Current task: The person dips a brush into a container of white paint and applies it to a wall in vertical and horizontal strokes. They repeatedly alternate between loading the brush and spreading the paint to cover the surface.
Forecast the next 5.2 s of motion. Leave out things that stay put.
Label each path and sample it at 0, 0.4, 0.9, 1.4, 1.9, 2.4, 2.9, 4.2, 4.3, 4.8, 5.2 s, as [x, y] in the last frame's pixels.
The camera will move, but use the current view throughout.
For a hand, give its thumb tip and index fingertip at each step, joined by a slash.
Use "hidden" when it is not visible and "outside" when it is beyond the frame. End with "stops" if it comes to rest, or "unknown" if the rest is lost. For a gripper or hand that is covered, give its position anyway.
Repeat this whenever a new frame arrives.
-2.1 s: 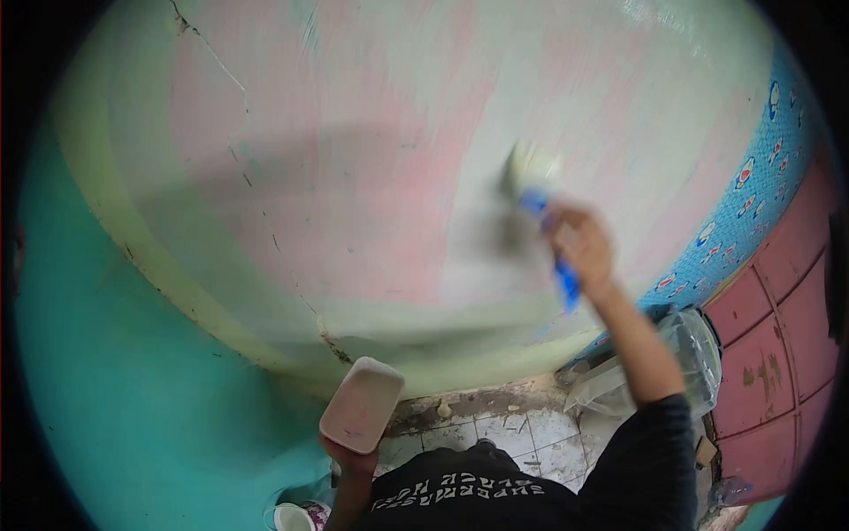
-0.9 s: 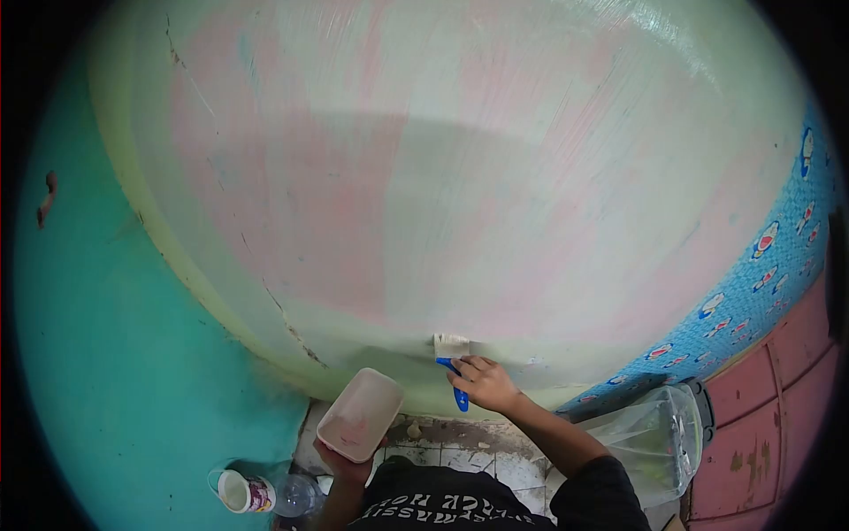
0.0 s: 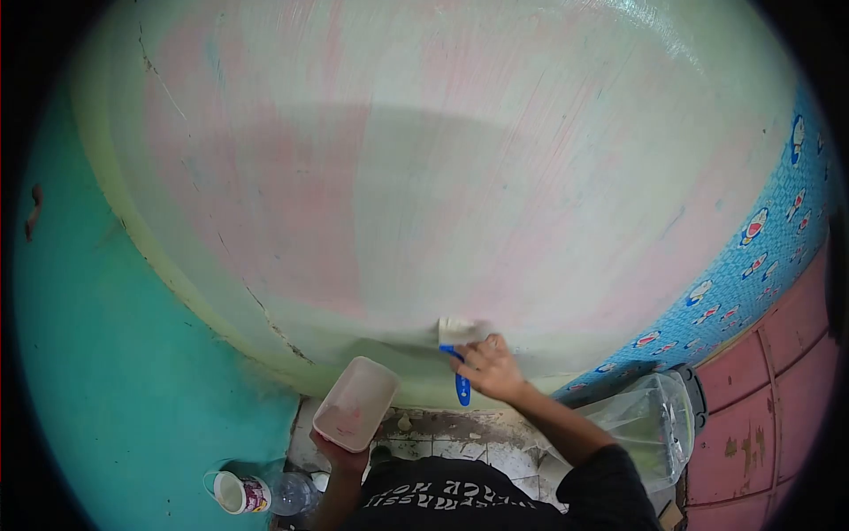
blue-handled paintbrush: [459, 354] [629, 143] [520, 305] [652, 18] [429, 290] hidden [379, 101] [320, 268] [306, 298] [334, 127] [307, 295]
pink rectangular paint container: [356, 404] [365, 401] [371, 402] [373, 407] [362, 412] [353, 410] [350, 416] [281, 393] [277, 391] [270, 383] [266, 385]
left hand: [310, 419]/[338, 397] [320, 413]/[348, 393] [325, 416]/[353, 396] [325, 425]/[353, 402] [322, 430]/[343, 406] [315, 430]/[338, 405] [313, 438]/[332, 414] [244, 400]/[265, 385] [241, 397]/[263, 383] [233, 385]/[257, 372] [229, 387]/[253, 374]
right hand: [467, 369]/[455, 359] [635, 156]/[629, 138] [523, 329]/[516, 319] [657, 23]/[647, 2] [447, 315]/[429, 304] unknown

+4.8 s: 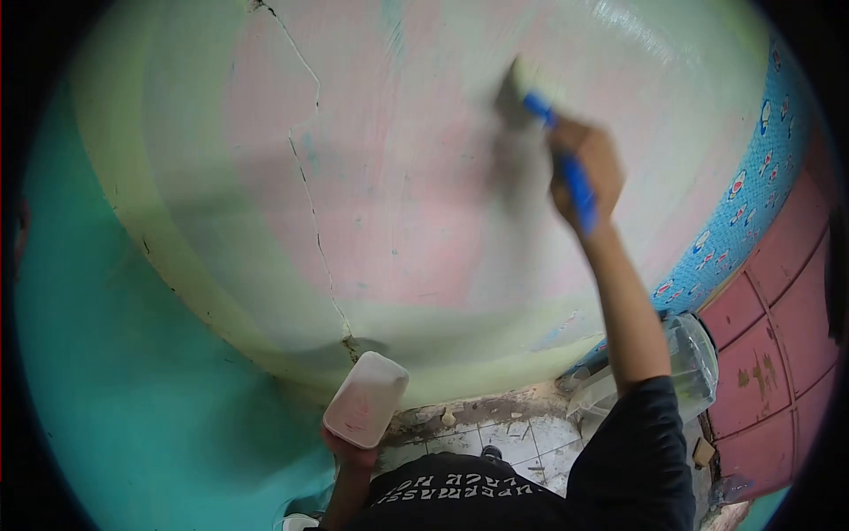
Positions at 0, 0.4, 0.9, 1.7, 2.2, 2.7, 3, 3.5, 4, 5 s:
blue-handled paintbrush: [550, 122] [460, 282] [476, 225] [474, 234] [513, 116] [440, 307] [486, 94] [452, 264] [538, 102] [494, 270]
pink rectangular paint container: [366, 400] [362, 403] [360, 408] [360, 413] [367, 414] [366, 416] stops
left hand: [322, 414]/[346, 392] [318, 417]/[342, 395] [318, 424]/[340, 403] [319, 428]/[340, 407] [322, 428]/[345, 406] [321, 432]/[344, 410] stops
right hand: [551, 150]/[548, 134] [478, 296]/[460, 286] [479, 244]/[471, 232] [479, 253]/[467, 240] [521, 125]/[505, 108] [456, 318]/[442, 312] [497, 105]/[487, 88] [461, 283]/[449, 270] [544, 109]/[535, 94] [495, 291]/[488, 278]

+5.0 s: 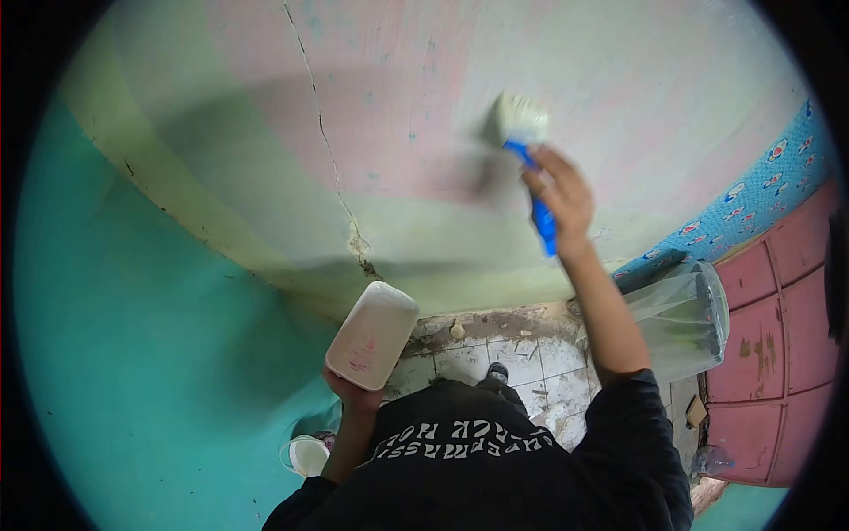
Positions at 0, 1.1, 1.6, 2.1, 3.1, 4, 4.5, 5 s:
blue-handled paintbrush: [531, 162] [479, 242] [472, 237] [531, 141] [452, 252] [465, 171] [446, 250] [476, 184]
pink rectangular paint container: [373, 335] [373, 334] [367, 335] [366, 333] [360, 336] [358, 345] stops
left hand: [324, 354]/[349, 327] [322, 351]/[350, 323] [320, 353]/[344, 327] [316, 353]/[342, 326] [314, 359]/[336, 330] [311, 368]/[332, 339] stops
right hand: [530, 188]/[524, 170] [489, 255]/[477, 245] [478, 253]/[468, 242] [522, 164]/[518, 146] [462, 266]/[448, 257] [480, 186]/[461, 170] [457, 264]/[441, 252] [481, 210]/[463, 191]

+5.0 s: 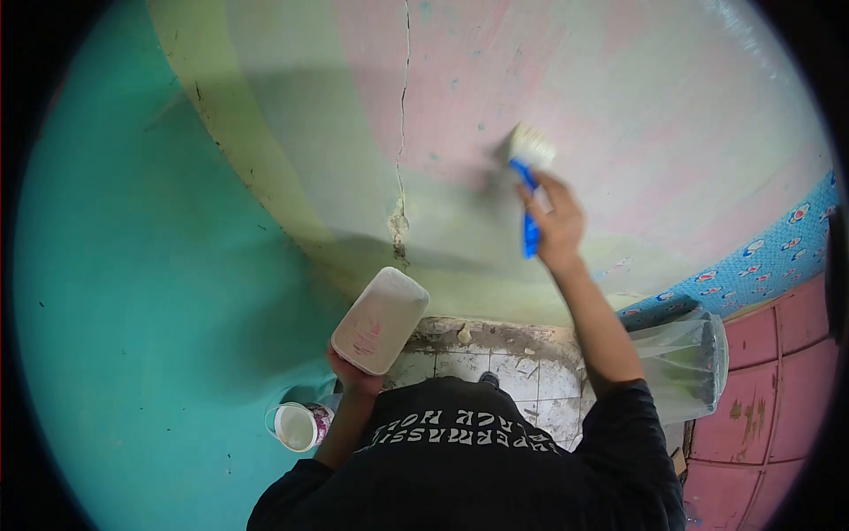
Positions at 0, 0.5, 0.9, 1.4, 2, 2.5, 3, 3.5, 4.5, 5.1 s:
blue-handled paintbrush: [531, 182] [576, 114] [481, 251] [598, 112] [580, 259] [656, 281] [646, 278] [633, 275] [624, 261] [662, 146]
pink rectangular paint container: [381, 320] [371, 315] [376, 318] [383, 322] [461, 303] [552, 287] [596, 282] [591, 273] [544, 284] [512, 276]
left hand: [328, 335]/[355, 311] [321, 330]/[346, 306] [325, 334]/[350, 310] [331, 339]/[359, 314] [404, 316]/[436, 291] [499, 286]/[530, 266] [561, 279]/[568, 256] [554, 275]/[560, 249] [511, 291]/[533, 272] [457, 281]/[493, 265]
right hand: [530, 206]/[519, 185] [575, 137]/[568, 114] [493, 264]/[478, 251] [599, 135]/[590, 117] [584, 261]/[581, 256] [667, 283]/[670, 277] [646, 277]/[651, 270] [631, 272]/[634, 264] [641, 265]/[639, 253] [689, 163]/[689, 143]

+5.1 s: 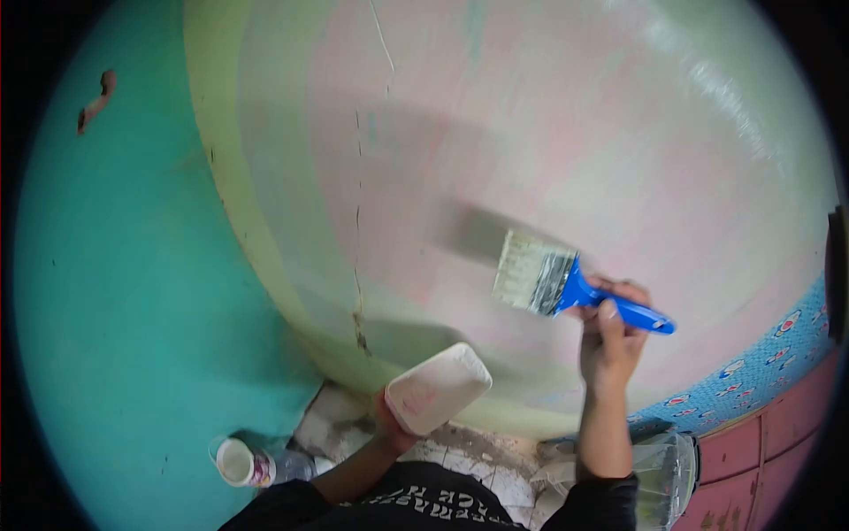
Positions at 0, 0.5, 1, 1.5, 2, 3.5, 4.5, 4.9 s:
blue-handled paintbrush: [577, 288] [523, 83] [551, 54] [414, 264] [610, 0] [433, 278] [397, 339] [563, 56]
pink rectangular paint container: [438, 389] [389, 379] [349, 361] [334, 347] [333, 349] [313, 364] [313, 357] [329, 363]
left hand: [383, 383]/[424, 375] [343, 360]/[381, 362] [310, 337]/[347, 345] [311, 337]/[338, 336] [324, 360]/[342, 344] [271, 352]/[305, 349] [296, 372]/[307, 348] [285, 349]/[317, 347]
right hand: [606, 306]/[614, 282] [530, 118]/[515, 90] [563, 53]/[560, 39] [421, 293]/[405, 279] [619, 9]/outside [430, 297]/[422, 288] [401, 358]/[395, 348] [576, 62]/[577, 43]

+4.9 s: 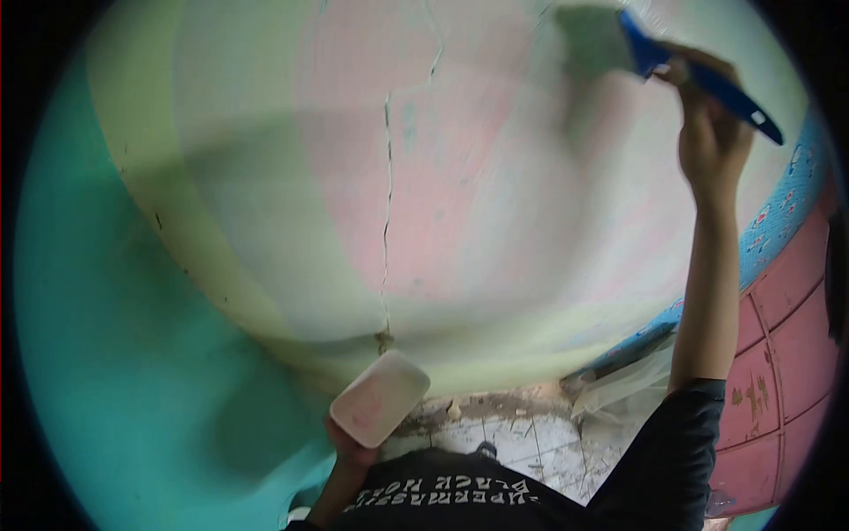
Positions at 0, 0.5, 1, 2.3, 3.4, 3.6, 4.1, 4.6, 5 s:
blue-handled paintbrush: [657, 57] [484, 317] [731, 22] [488, 349] [537, 343] [587, 288] [724, 129] [581, 314] [786, 107]
pink rectangular paint container: [379, 398] [389, 397] [393, 403] [414, 429] [461, 430] [456, 427] [467, 415] [467, 421] [482, 414]
left hand: [328, 406]/[358, 387] [341, 411]/[374, 386] [339, 405]/[378, 388] [432, 454]/[392, 430] [482, 454]/[436, 437] [428, 461]/[433, 429] [435, 447]/[448, 412] [432, 451]/[447, 419] [447, 442]/[464, 411]
right hand: [672, 68]/[671, 49] [499, 341]/[490, 335] [734, 30]/[735, 19] [493, 364]/[487, 357] [543, 356]/[534, 349] [594, 301]/[591, 289] [721, 149]/[728, 139] [587, 327]/[583, 318] [785, 107]/[787, 98]

